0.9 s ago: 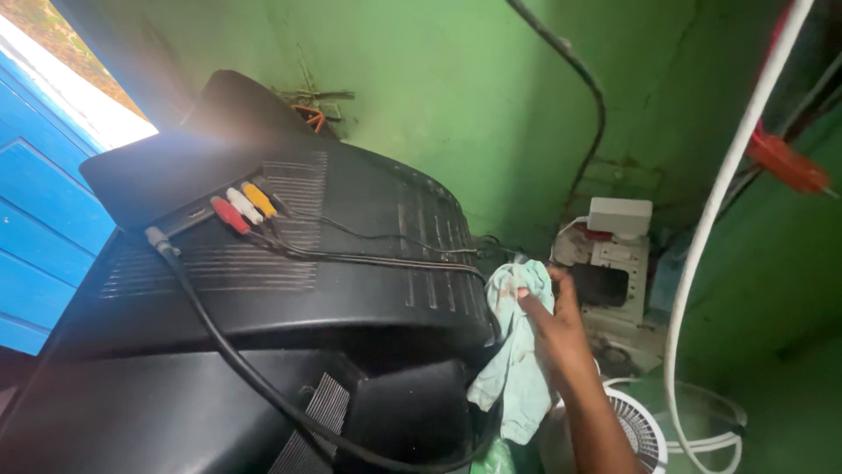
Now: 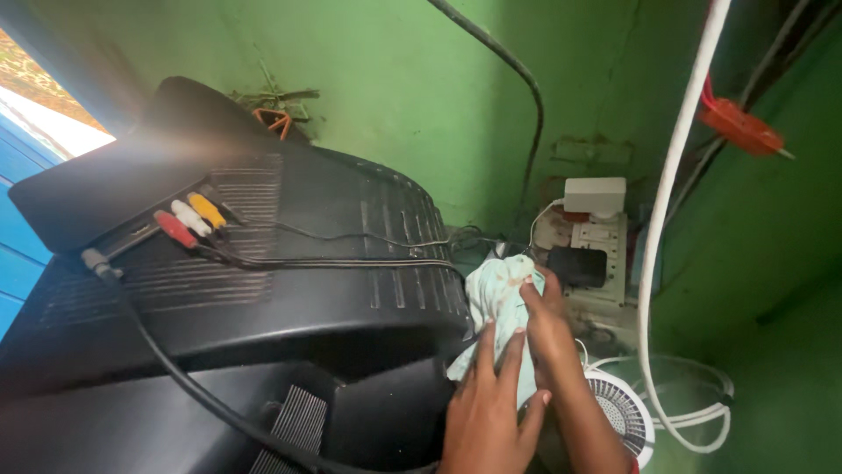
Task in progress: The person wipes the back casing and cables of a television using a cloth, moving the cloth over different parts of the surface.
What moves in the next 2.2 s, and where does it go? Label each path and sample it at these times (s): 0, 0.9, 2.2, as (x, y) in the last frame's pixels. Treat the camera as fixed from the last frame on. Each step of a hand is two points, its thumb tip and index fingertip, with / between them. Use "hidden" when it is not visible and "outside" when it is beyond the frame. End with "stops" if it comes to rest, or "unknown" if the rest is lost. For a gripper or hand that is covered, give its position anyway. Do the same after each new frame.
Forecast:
light mint green cloth: (500, 323) (476, 314) (480, 324)
left hand: (543, 398)/(513, 333) (524, 400)/(480, 344) (539, 434)/(509, 370)
right hand: (525, 284)/(526, 268) (470, 322)/(468, 295) (485, 336)/(481, 309)

